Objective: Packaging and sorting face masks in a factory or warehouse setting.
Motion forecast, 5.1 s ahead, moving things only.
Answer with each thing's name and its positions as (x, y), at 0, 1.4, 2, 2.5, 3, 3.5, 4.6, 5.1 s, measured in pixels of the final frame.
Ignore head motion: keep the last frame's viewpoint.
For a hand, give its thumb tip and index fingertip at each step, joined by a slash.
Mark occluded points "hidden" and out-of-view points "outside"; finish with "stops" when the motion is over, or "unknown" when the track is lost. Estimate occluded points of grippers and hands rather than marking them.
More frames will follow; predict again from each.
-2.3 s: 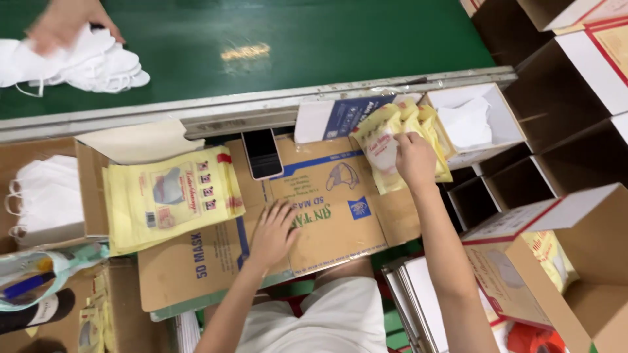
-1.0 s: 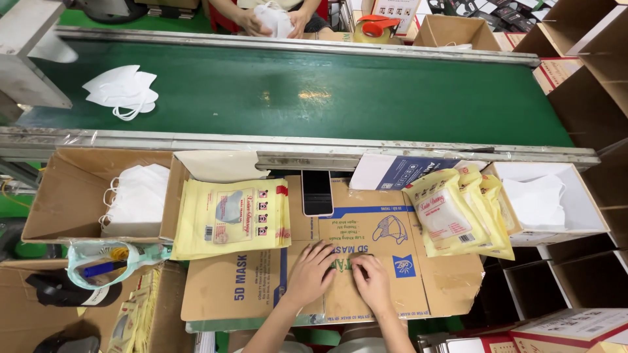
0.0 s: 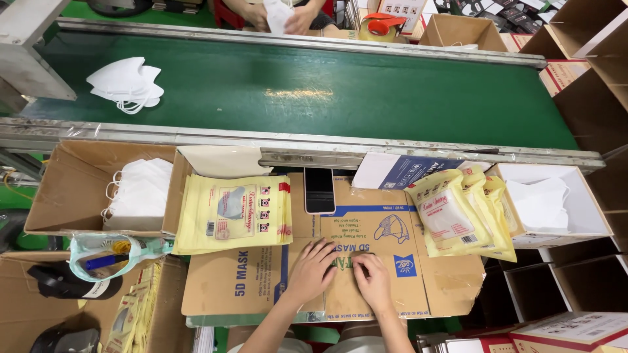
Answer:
stack of white masks: (126, 83) (126, 83) (126, 83) (126, 83) (126, 83) (221, 83) (353, 259) (351, 239)
left hand: (334, 269)/(336, 252) (330, 267)/(332, 252) (329, 267)/(332, 251) (330, 267)/(333, 252) (249, 151)/(228, 131) (247, 96)/(246, 90) (354, 281)/(342, 227) (345, 254)/(339, 240)
right hand: (355, 265)/(355, 260) (352, 262)/(351, 258) (351, 261)/(351, 258) (352, 262)/(351, 259) (352, 262)/(352, 258) (357, 258)/(357, 254) (348, 281)/(380, 241) (364, 256)/(368, 243)

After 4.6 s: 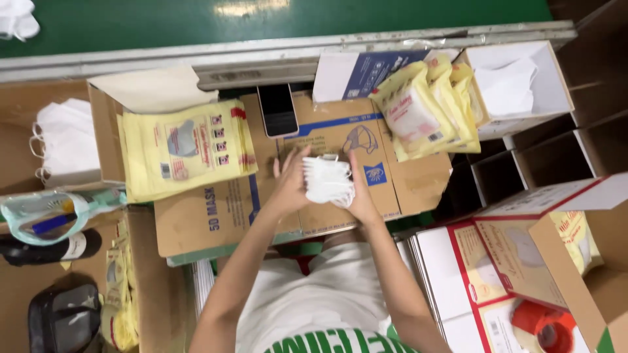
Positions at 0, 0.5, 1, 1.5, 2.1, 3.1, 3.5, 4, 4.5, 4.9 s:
yellow mask pouch: (188, 147) (188, 147) (192, 150) (297, 131) (298, 204) (304, 213) (322, 182) (395, 107) (392, 121) (392, 121)
stack of white masks: (328, 180) (322, 162) (322, 173) (321, 176) (345, 197) hidden hidden hidden hidden hidden
left hand: (331, 201)/(311, 150) (318, 176)/(310, 163) (238, 147)/(228, 143) (282, 155)/(279, 150) (324, 209)/(317, 194) (315, 194)/(316, 188) (294, 166)/(298, 169) (309, 191)/(310, 184) (304, 190)/(305, 184) (305, 192)/(306, 187)
right hand: (325, 202)/(352, 157) (338, 176)/(342, 161) (336, 182)/(341, 173) (337, 180)/(345, 164) (343, 203)/(350, 163) (335, 205)/(335, 200) (347, 189)/(363, 155) (391, 135)/(395, 111) (317, 187)/(316, 182) (317, 192)/(315, 187)

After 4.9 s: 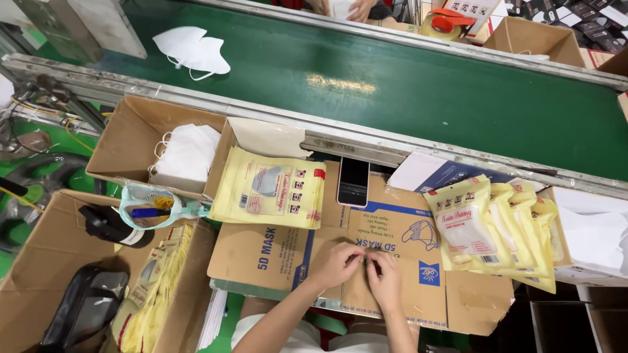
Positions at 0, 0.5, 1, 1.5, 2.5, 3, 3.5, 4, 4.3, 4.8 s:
stack of white masks: (192, 51) (192, 51) (192, 51) (192, 51) (192, 51) (192, 51) (192, 51) (192, 51) (209, 39) (333, 79)
left hand: (358, 258)/(361, 254) (359, 258)/(361, 255) (359, 259)/(362, 255) (359, 259)/(361, 255) (359, 259)/(362, 255) (359, 258)/(361, 255) (360, 258)/(362, 255) (304, 138)/(302, 124) (243, 81)/(247, 36) (321, 105)/(328, 99)
right hand: (369, 262)/(369, 256) (370, 262)/(370, 257) (369, 262)/(370, 257) (370, 263)/(370, 257) (370, 262)/(371, 257) (370, 262)/(371, 257) (370, 262)/(370, 257) (372, 261)/(372, 256) (374, 262)/(374, 256) (379, 256)/(385, 245)

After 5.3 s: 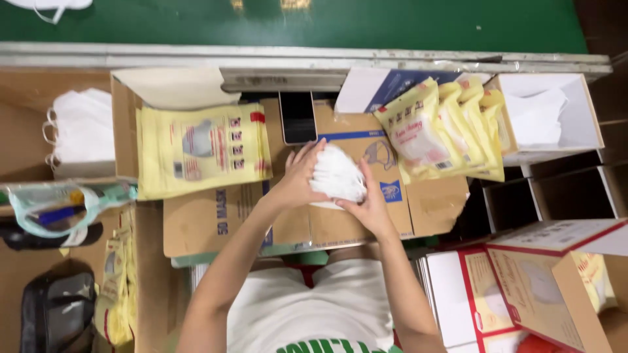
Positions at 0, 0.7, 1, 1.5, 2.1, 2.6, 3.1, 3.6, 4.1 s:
yellow mask pouch: (206, 147) (206, 147) (206, 147) (210, 148) (202, 141) (304, 156) (300, 219) (318, 223) (322, 225)
stack of white masks: (337, 176) (332, 177) (327, 166) (335, 176) (348, 168) (347, 184) (347, 211) hidden hidden
left hand: (331, 204)/(319, 141) (322, 197)/(314, 160) (321, 188)/(313, 161) (256, 155)/(248, 151) (239, 145)/(233, 134) (325, 193)/(323, 188) (330, 216)/(319, 205) (322, 186)/(323, 187) (334, 198)/(330, 192)
right hand: (339, 205)/(357, 167) (327, 199)/(363, 157) (333, 193)/(364, 161) (343, 186)/(349, 175) (362, 175)/(360, 165) (352, 182)/(360, 168) (342, 223)/(351, 183) (362, 212)/(350, 212) (349, 210)/(350, 210)

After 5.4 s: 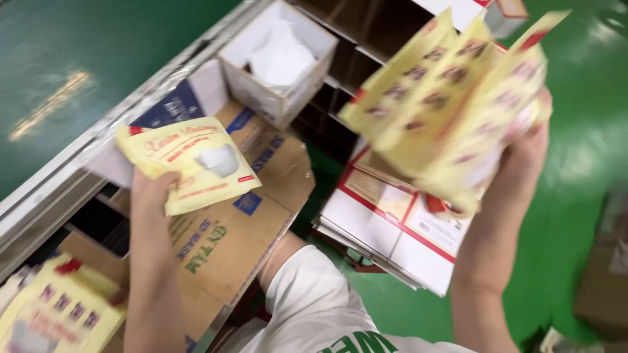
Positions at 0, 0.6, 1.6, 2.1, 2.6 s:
yellow mask pouch: (191, 164) (329, 88) (441, 126) (458, 107) (458, 107)
bunch of filled yellow pouches: (466, 113) (422, 115) hidden hidden hidden
red and white cardboard carton: (424, 137) (424, 137) (441, 174) (440, 174) (434, 176)
left hand: (181, 174)/(168, 144) (311, 118)/(293, 79) (422, 228)/(428, 212) (416, 243)/(407, 178) (404, 165)/(410, 109)
right hand: (497, 121)/(524, 81) (409, 128)/(415, 102) (394, 175)/(401, 132) (541, 139)/(550, 127) (519, 108)/(518, 97)

